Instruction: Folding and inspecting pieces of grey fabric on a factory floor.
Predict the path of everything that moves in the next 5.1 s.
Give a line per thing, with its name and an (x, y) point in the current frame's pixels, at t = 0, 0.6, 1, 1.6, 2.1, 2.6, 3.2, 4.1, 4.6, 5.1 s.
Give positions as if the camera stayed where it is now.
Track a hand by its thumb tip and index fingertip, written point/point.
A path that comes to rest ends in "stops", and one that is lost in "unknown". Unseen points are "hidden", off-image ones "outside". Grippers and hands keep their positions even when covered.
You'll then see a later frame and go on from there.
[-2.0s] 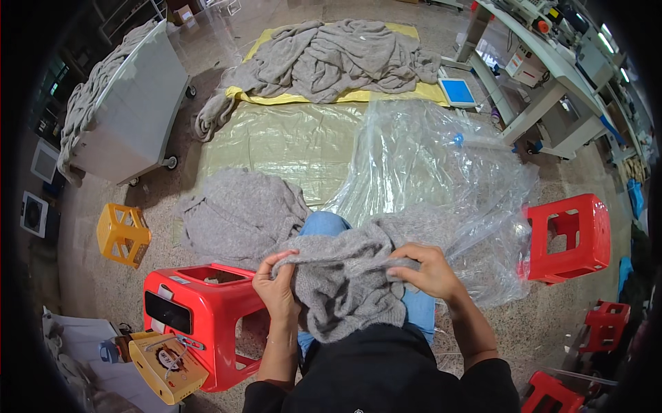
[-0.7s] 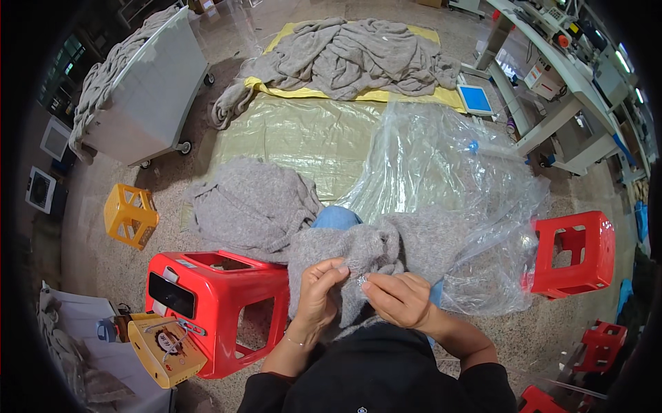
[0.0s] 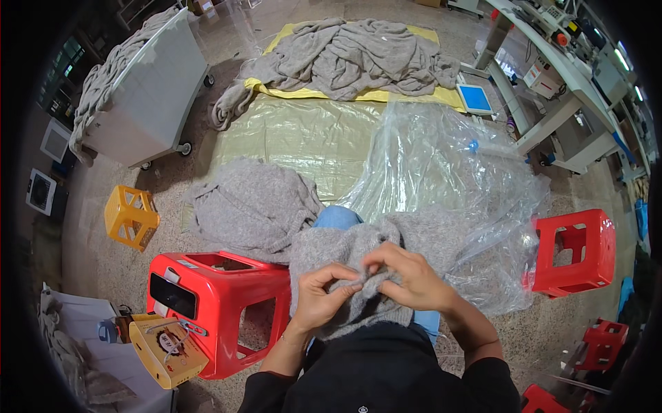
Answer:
grey knit cardigan: (357, 263) (357, 261) (356, 262) (357, 260) (360, 270) (500, 241) (501, 217) hidden hidden hidden
left hand: (359, 285)/(355, 277) (355, 287)/(354, 277) (347, 284)/(349, 281) (361, 282)/(363, 270) (333, 257)/(335, 247) (289, 246)/(290, 242) (304, 246)/(306, 243) (302, 254)/(297, 250) (267, 228)/(261, 228) (163, 201)/(159, 206)
right hand: (380, 278)/(371, 266) (375, 290)/(377, 283) (372, 292)/(372, 286) (374, 279)/(373, 270) (382, 278)/(381, 238) (611, 286)/(620, 250) (507, 77)/(505, 77) (411, 185)/(408, 182) (416, 211)/(412, 208) (254, 210)/(240, 182)

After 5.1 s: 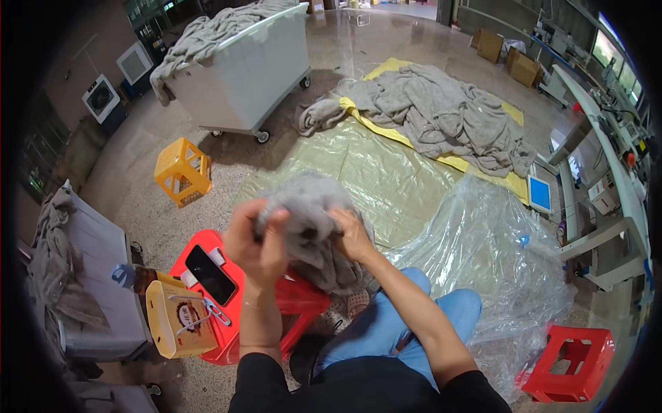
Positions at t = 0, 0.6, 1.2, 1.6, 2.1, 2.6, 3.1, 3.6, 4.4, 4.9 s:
grey knit cardigan: (316, 232) (442, 307) (407, 327) (407, 328) (416, 331) (411, 339) (396, 336) (397, 335) (402, 334) (404, 334)
left hand: (274, 204)/(265, 205) (426, 195)/(426, 195) (392, 332)/(394, 308) (370, 317)/(368, 312) (452, 335)/(456, 330) (426, 324)/(430, 315) (410, 333)/(413, 316) (409, 324)/(407, 318) (402, 319)/(407, 314) (409, 332)/(413, 326)
right hand: (329, 235)/(327, 204) (551, 312)/(544, 298) (471, 333)/(483, 328) (467, 329)/(489, 322) (500, 345)/(510, 337) (445, 388)/(449, 367) (425, 323)/(425, 322) (421, 324)/(423, 323) (421, 353)/(422, 344) (422, 343)/(424, 335)

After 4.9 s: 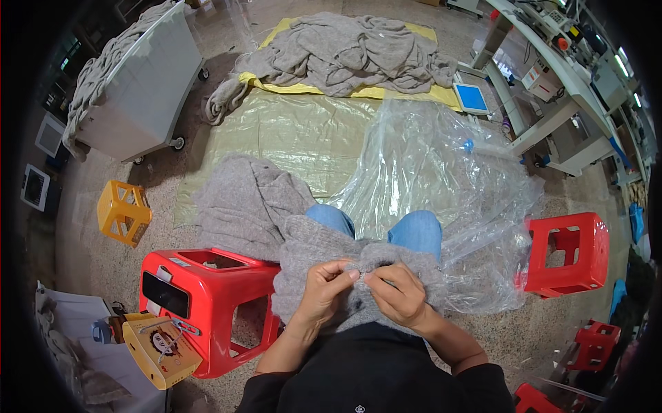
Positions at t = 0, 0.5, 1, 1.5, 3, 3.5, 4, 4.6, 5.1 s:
left hand: (356, 276)/(359, 268) (354, 278)/(355, 271) (350, 276)/(356, 275) (358, 274)/(363, 265) (358, 275)/(356, 264) (355, 269)/(352, 261) (331, 255)/(330, 247) (336, 260)/(338, 259) (354, 276)/(355, 271)
right hand: (377, 284)/(371, 275) (376, 280)/(371, 267) (371, 279)/(374, 271) (386, 270)/(388, 259) (364, 256)/(369, 259) (360, 268)/(367, 262) (361, 281)/(363, 272) (422, 265)/(418, 253) (374, 287)/(367, 279)

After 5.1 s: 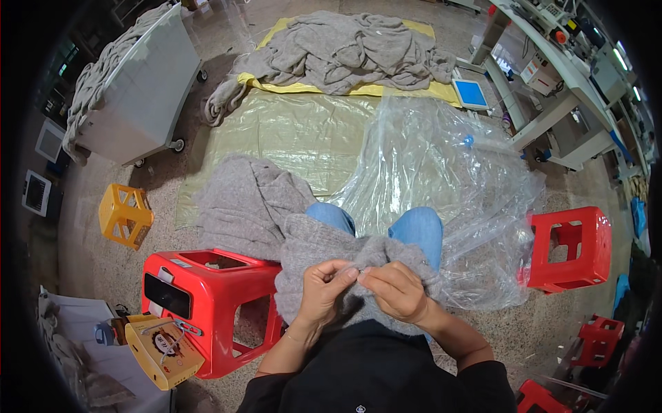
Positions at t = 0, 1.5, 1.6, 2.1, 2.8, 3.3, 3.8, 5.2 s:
grey knit cardigan: (354, 277) (358, 279) (359, 279) (358, 277) (354, 277) (356, 279) (371, 277) (352, 276)
left hand: (354, 274)/(355, 268) (321, 271)/(326, 267) (328, 266)/(335, 266) (358, 253)/(366, 248) (363, 265)/(360, 258) (321, 249)/(318, 241) (305, 252)/(314, 244) (351, 278)/(350, 275)
right hand: (374, 284)/(366, 277) (422, 247)/(416, 233) (407, 250)/(399, 235) (381, 252)/(383, 253) (370, 253)/(374, 253) (386, 272)/(385, 260) (437, 255)/(429, 243) (368, 291)/(364, 281)

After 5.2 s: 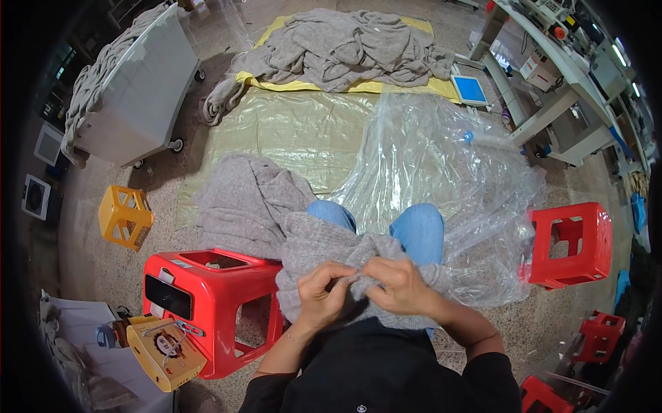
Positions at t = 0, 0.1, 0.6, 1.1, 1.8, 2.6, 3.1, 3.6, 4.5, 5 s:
grey knit cardigan: (354, 274) (354, 272) (362, 277) (356, 274) (355, 275) (370, 277) (362, 274) (403, 276) (357, 266) (356, 267)
left hand: (352, 276)/(351, 273) (352, 278)/(351, 275) (335, 277)/(336, 273) (360, 282)/(359, 274) (344, 267)/(341, 259) (306, 259)/(312, 260) (309, 258)/(311, 262) (332, 252)/(336, 255) (359, 255)/(358, 252) (356, 271)/(355, 265)
right hand: (370, 289)/(366, 279) (367, 285)/(367, 276) (422, 242)/(419, 232) (366, 258)/(371, 259) (356, 280)/(359, 273) (417, 259)/(415, 246) (444, 248)/(429, 228) (564, 237)/(582, 227) (380, 268)/(375, 261) (382, 270)/(368, 257)

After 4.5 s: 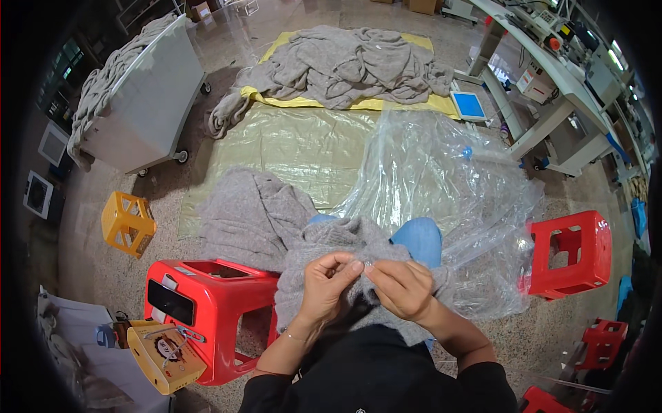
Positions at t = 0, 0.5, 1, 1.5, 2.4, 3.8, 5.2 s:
grey knit cardigan: (357, 277) (356, 279) (357, 276) (355, 279) (408, 56) (404, 88) (404, 88)
grey knit cardigan: (253, 216) (253, 216) (253, 216) (253, 216) (253, 216) (260, 226) (340, 205)
left hand: (359, 265)/(358, 262) (356, 281)/(355, 275) (347, 280)/(350, 273) (340, 281)/(340, 280) (264, 253)/(264, 249) (292, 266)/(283, 269) outside
right hand: (379, 278)/(374, 270) (381, 280)/(368, 267) (371, 284)/(370, 273) (386, 292)/(364, 258) unknown

